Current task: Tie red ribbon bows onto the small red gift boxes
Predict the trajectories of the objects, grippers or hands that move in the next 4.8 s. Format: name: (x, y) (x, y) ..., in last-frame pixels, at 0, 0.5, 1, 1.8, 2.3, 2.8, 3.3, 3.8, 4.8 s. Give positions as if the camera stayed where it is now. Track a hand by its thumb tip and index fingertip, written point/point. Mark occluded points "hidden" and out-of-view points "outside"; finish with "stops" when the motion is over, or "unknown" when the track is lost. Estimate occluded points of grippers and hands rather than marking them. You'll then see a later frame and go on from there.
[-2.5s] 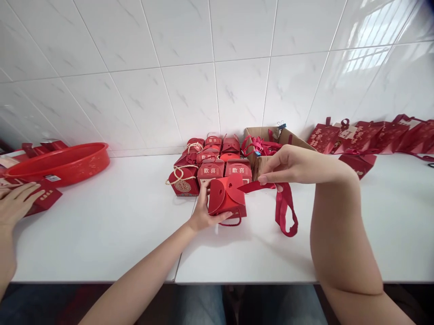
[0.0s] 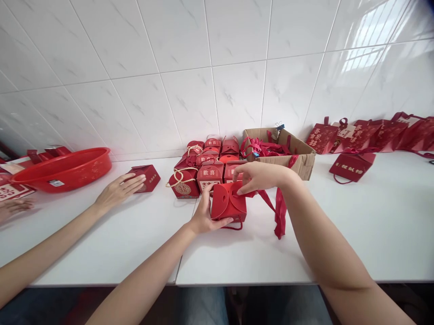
red satin ribbon: (266, 198) (264, 216) (256, 215) (254, 205) (283, 175) (243, 199) (242, 201) (242, 202) (240, 198)
left hand: (230, 220)/(217, 184) (232, 223)/(219, 186) (231, 224)/(221, 187) (232, 222)/(223, 187) (225, 214)/(219, 187) (212, 196)/(207, 210) (210, 196)/(208, 212) (212, 197)/(208, 213) (211, 185)/(217, 195)
right hand: (241, 194)/(237, 186) (239, 196)/(238, 188) (245, 197)/(243, 191) (251, 164)/(249, 162) (353, 102)/(324, 95) (232, 186)/(219, 178) (220, 186)/(210, 174) (218, 185)/(211, 174) (218, 187)/(213, 179)

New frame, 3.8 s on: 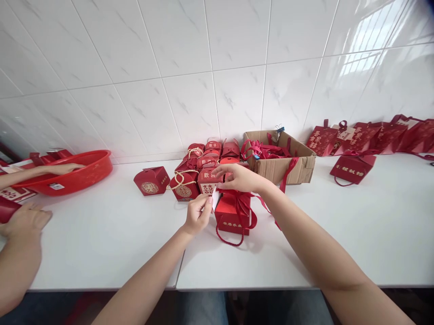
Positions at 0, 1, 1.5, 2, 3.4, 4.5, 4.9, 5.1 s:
red satin ribbon: (243, 204) (240, 200) (239, 194) (238, 196) (242, 205) (244, 204) (247, 201) (247, 196)
left hand: (212, 199)/(209, 216) (211, 187)/(218, 198) (201, 171)/(198, 180) (199, 194)/(193, 200) (200, 215)/(194, 212) (205, 216)/(200, 212) (210, 214)/(204, 209) (212, 211)/(205, 206)
right hand: (219, 188)/(212, 176) (218, 189)/(214, 181) (226, 177)/(223, 172) (260, 194)/(259, 198) (268, 207)/(269, 217) (266, 210)/(254, 216) (269, 208)/(267, 216) (270, 211)/(272, 219)

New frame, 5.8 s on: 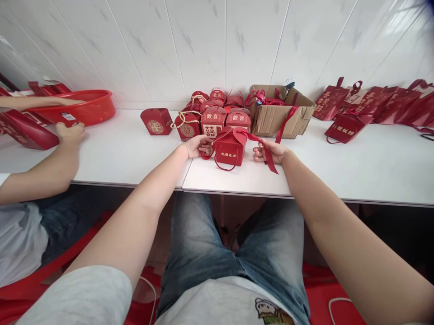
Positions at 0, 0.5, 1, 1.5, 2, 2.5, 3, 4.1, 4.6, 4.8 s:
small red gift box with cord handle: (229, 148) (229, 148) (229, 148) (229, 148) (229, 148) (229, 148) (229, 148) (220, 105) (216, 91) (213, 84)
red satin ribbon: (244, 134) (244, 134) (243, 135) (243, 134) (242, 135) (246, 130) (242, 133) (240, 84) (232, 74) (229, 69)
left hand: (211, 142)/(204, 141) (204, 137)/(198, 139) (202, 137)/(201, 138) (204, 136)/(207, 135) (198, 135)/(191, 139) (197, 134)/(191, 137) (198, 134)/(191, 138) (204, 21)/(200, 20) (189, 18)/(188, 26) (185, 12)/(180, 25)
right hand: (258, 140)/(260, 147) (259, 147)/(259, 146) (261, 149)/(265, 148) (263, 141)/(259, 143) (277, 137)/(277, 149) (295, 110)/(295, 128) (295, 117)/(295, 124) (258, 51)/(256, 48) (247, 43)/(245, 49) (245, 40)/(243, 52)

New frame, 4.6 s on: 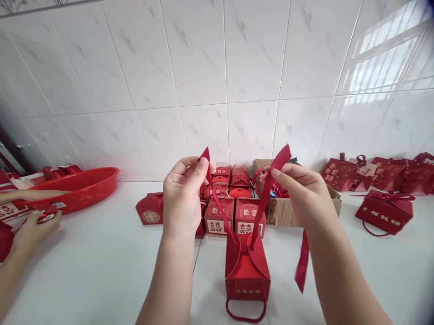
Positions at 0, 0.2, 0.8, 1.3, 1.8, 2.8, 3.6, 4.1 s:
small red gift box with cord handle: (247, 268) (244, 263) (241, 272) (249, 270) (250, 279) (250, 285) (244, 278) (245, 279)
red satin ribbon: (261, 212) (258, 212) (265, 219) (279, 218) (267, 215) (273, 229) (263, 223) (264, 220)
left hand: (207, 160)/(205, 162) (203, 160)/(197, 166) (192, 158)/(185, 166) (187, 156)/(183, 164) (224, 161)/(214, 170) (212, 161)/(206, 172) (223, 161)/(214, 172) (221, 162)/(212, 172)
right hand: (272, 171)/(270, 174) (271, 172)/(269, 180) (289, 166)/(286, 179) (306, 165)/(304, 182) (274, 172)/(269, 181) (305, 169)/(299, 185) (281, 172)/(277, 189) (280, 175)/(277, 191)

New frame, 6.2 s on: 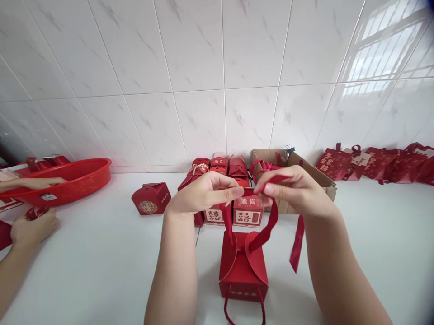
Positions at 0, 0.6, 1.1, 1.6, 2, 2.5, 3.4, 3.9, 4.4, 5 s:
small red gift box with cord handle: (243, 266) (243, 266) (243, 266) (243, 266) (243, 266) (243, 266) (243, 266) (245, 266) (249, 279) (249, 279)
red satin ribbon: (261, 199) (249, 193) (248, 193) (245, 187) (247, 200) (242, 238) (241, 243) (264, 248) (252, 235) (247, 235)
left hand: (249, 190)/(234, 207) (246, 190)/(255, 192) (248, 197)/(252, 197) (238, 188)/(242, 189) (216, 187)/(215, 192) (159, 225)/(158, 224) (179, 238)/(180, 224) (235, 244)/(227, 226) (248, 241)/(245, 230) (251, 231)/(254, 230)
right hand: (263, 191)/(261, 203) (257, 201)/(283, 208) (257, 199)/(286, 201) (254, 188)/(273, 207) (294, 196)/(294, 211) (336, 250)/(332, 260) (344, 255)/(342, 242) (263, 243)/(278, 259) (268, 250)/(252, 233) (254, 247)/(246, 242)

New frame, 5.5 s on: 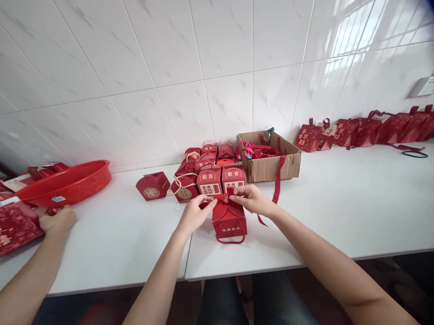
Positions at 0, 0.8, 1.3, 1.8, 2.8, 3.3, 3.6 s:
left hand: (215, 201)/(213, 201) (228, 187)/(227, 189) (227, 191)/(221, 194) (230, 202)/(226, 197) (229, 203)/(229, 205) (223, 207)/(225, 206) (222, 206)/(224, 205)
right hand: (230, 198)/(233, 205) (228, 195)/(236, 207) (228, 198)/(226, 191) (231, 196)/(232, 201) (228, 198)/(227, 206) (235, 199)/(231, 193) (233, 200)/(227, 194)

